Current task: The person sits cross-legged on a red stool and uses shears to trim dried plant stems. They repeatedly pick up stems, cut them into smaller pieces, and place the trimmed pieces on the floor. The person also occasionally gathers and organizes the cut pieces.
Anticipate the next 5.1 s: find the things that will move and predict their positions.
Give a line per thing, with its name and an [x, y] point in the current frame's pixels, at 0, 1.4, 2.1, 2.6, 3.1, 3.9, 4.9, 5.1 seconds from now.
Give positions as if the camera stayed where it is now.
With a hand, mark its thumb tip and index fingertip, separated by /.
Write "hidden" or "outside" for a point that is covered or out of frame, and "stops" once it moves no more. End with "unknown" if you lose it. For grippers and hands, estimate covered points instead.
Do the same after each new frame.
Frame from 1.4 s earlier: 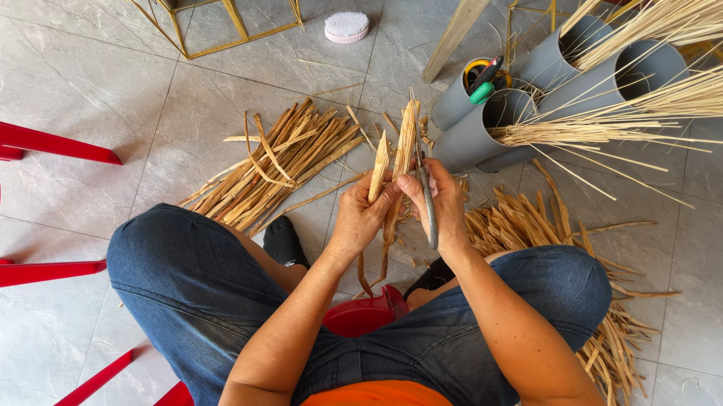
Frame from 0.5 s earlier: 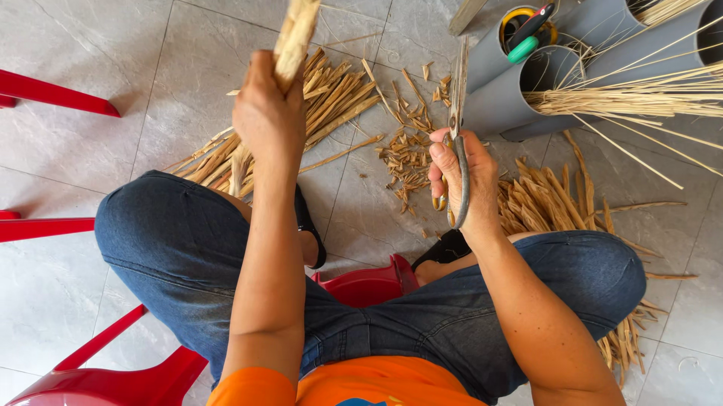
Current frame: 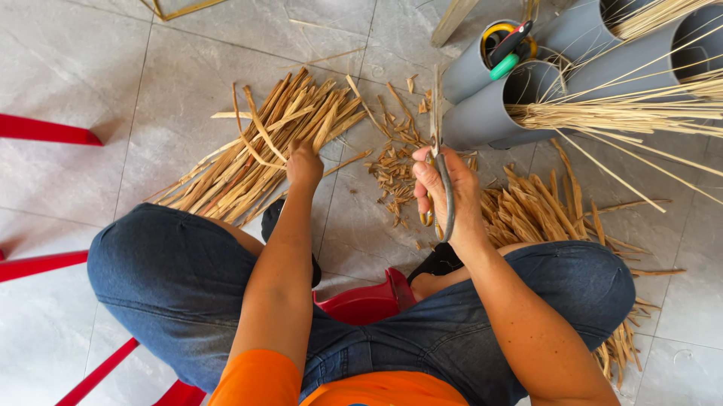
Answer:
metal shears: [437, 156] [449, 155] [437, 180] [435, 177] [440, 164] [443, 149] stops
bunch of dried stems: [321, 135] [368, 176] [389, 177] [389, 178] [354, 158] [306, 145] [340, 135] [353, 148]
left hand: [316, 148]/[313, 139] [379, 172]/[383, 163] [408, 181]/[408, 173] [407, 183]/[408, 178] [373, 161]/[377, 162] [312, 143]/[302, 142] [358, 130]/[359, 126] [376, 153]/[376, 149]
right hand: [418, 164]/[414, 159] [427, 157]/[432, 140] [413, 170]/[418, 159] [414, 172]/[416, 164] [419, 163]/[415, 167] [428, 160]/[420, 158] [420, 158]/[423, 139] [421, 159]/[422, 138]

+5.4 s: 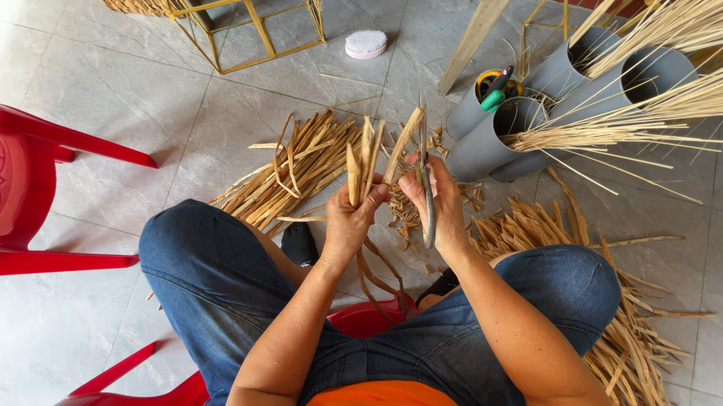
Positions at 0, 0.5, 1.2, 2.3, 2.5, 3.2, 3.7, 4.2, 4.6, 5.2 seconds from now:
metal shears: [425, 175] [418, 180] [414, 183] [425, 153] [425, 154] [457, 163] [449, 169] [469, 190] [469, 202] [477, 188]
bunch of dried stems: [365, 180] [371, 184] [369, 186] [386, 167] [387, 164] [317, 151] [288, 145] [293, 141] [327, 113] [408, 211]
left hand: [383, 188]/[382, 180] [387, 196]/[383, 176] [383, 194]/[389, 202] [399, 178]/[403, 182] [398, 178]/[403, 183] unknown
right hand: [403, 178]/[408, 160] [394, 189]/[403, 162] [390, 192]/[402, 162] [403, 157]/[407, 161] [405, 160]/[408, 161] [443, 170]/[437, 168] [435, 179]/[432, 175] [452, 197]/[450, 195] [449, 211]/[452, 199] [440, 197]/[447, 174]

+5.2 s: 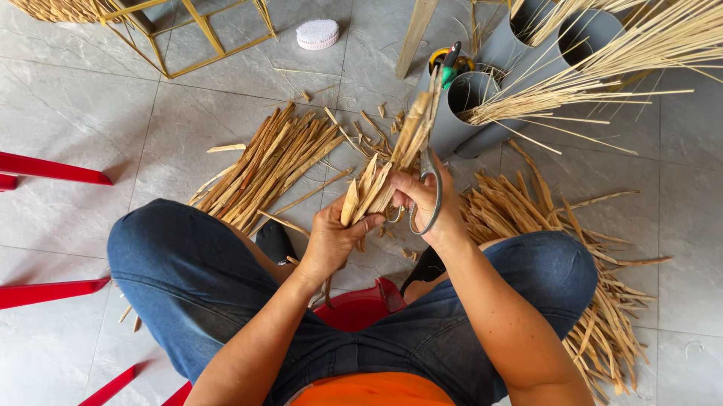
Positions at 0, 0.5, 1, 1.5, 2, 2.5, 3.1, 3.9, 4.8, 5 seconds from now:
metal shears: [429, 164] [392, 174] [398, 170] [400, 178] [389, 191] [410, 171] [403, 174] [402, 176] [401, 188] [398, 189]
bunch of dried stems: [367, 194] [337, 177] [345, 185] [340, 181] [343, 184] [245, 153] [229, 118] [290, 118] [353, 177] [349, 178]
left hand: [380, 215]/[377, 199] [358, 185]/[354, 169] [366, 198]/[369, 196] [361, 191]/[363, 188] [363, 192]/[363, 189] [265, 137]/[275, 141] [238, 103]/[230, 107] [302, 124]/[288, 122] [367, 186]/[370, 182] [366, 185]/[370, 186]
right hand: [395, 176]/[401, 153] [366, 206]/[370, 180] [368, 205]/[376, 179] [372, 197]/[380, 173] [366, 210]/[375, 179] [394, 185]/[387, 181] [388, 185]/[385, 182] [386, 187]/[386, 182] [374, 198]/[392, 161] [371, 201]/[389, 161]

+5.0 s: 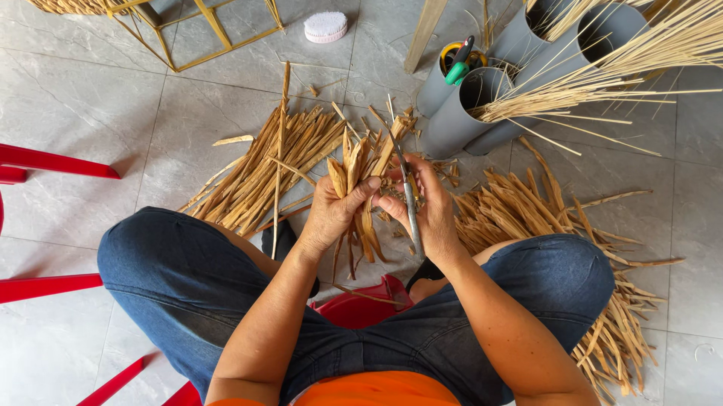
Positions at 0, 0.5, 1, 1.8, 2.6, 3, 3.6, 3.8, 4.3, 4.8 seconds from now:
metal shears: [407, 186] [407, 186] [411, 182] [493, 152] [468, 163] [447, 164] [431, 173] [424, 177] [396, 206] [340, 275]
bunch of dried stems: [357, 175] [366, 178] [358, 172] [326, 132] [364, 167] [360, 191] [369, 189] [375, 192] [307, 170] [279, 156]
left hand: [374, 182]/[379, 183] [384, 185]/[389, 185] [371, 184]/[375, 181] [329, 142]/[319, 138] [378, 179]/[368, 174] [367, 196]/[360, 191] [373, 198]/[368, 193] [386, 208]/[390, 203] [331, 174]/[332, 170] [306, 154]/[303, 151]
right hand: [380, 199]/[398, 158] [382, 194]/[396, 166] [387, 190]/[397, 178] [468, 164]/[467, 155] [442, 174]/[448, 163] [418, 176]/[430, 161] [409, 178]/[420, 167] [407, 177]/[413, 173] [376, 215]/[383, 196] [346, 284]/[336, 261]

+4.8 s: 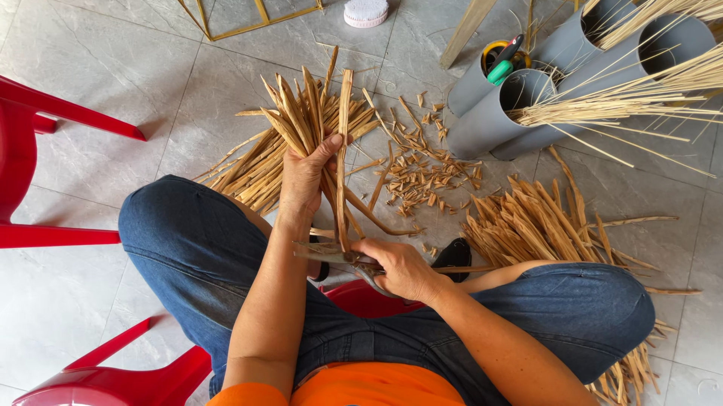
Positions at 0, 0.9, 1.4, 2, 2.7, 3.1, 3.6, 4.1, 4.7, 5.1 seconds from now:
metal shears: [356, 263] [427, 197] [425, 193] [447, 187] [435, 177] [441, 173] [427, 184] [376, 233] [415, 202] [415, 204]
bunch of dried stems: [311, 135] [374, 176] [374, 176] [321, 144] [314, 171] [379, 152] [339, 169] [302, 146] [367, 178] [371, 181]
left hand: [337, 137]/[334, 133] [395, 190]/[397, 177] [393, 187]/[396, 175] [336, 144]/[341, 139] [324, 163]/[313, 159] [394, 166]/[395, 163] [360, 185]/[364, 173] [337, 150]/[329, 142] [392, 189]/[390, 178] [397, 193]/[397, 180]
right hand: [360, 272]/[354, 248] [401, 204]/[422, 171] [401, 200]/[414, 184] [422, 188]/[424, 185] [415, 183]/[417, 177] [419, 175]/[430, 165] [403, 198]/[410, 183] [362, 245]/[367, 217] [392, 212]/[406, 179] [391, 212]/[404, 182]

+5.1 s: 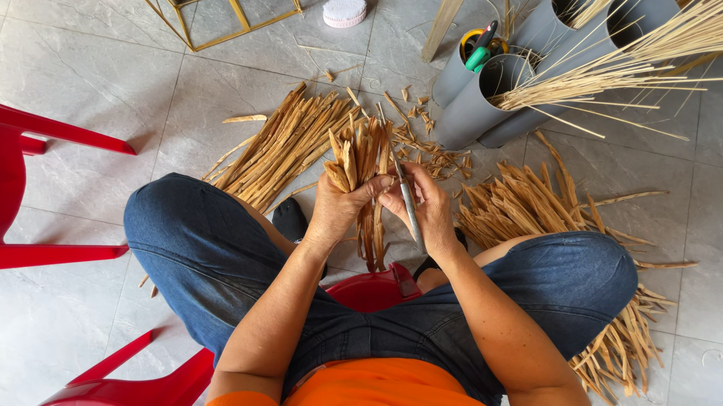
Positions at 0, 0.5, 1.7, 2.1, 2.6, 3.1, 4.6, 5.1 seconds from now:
metal shears: [404, 189] [404, 191] [425, 188] [673, 283] hidden hidden [467, 144] [425, 135]
bunch of dried stems: [359, 169] [359, 171] [409, 183] [611, 217] outside outside hidden hidden
left hand: [385, 180]/[385, 166] [384, 181]/[380, 170] [407, 225]/[390, 159] [413, 227]/[430, 195] [393, 196]/[401, 177] [369, 187]/[371, 164] [317, 126]/[317, 118] [296, 160]/[291, 149]
right hand: [381, 198]/[392, 169] [379, 195]/[391, 177] [394, 201]/[427, 159] [717, 219]/outside unknown

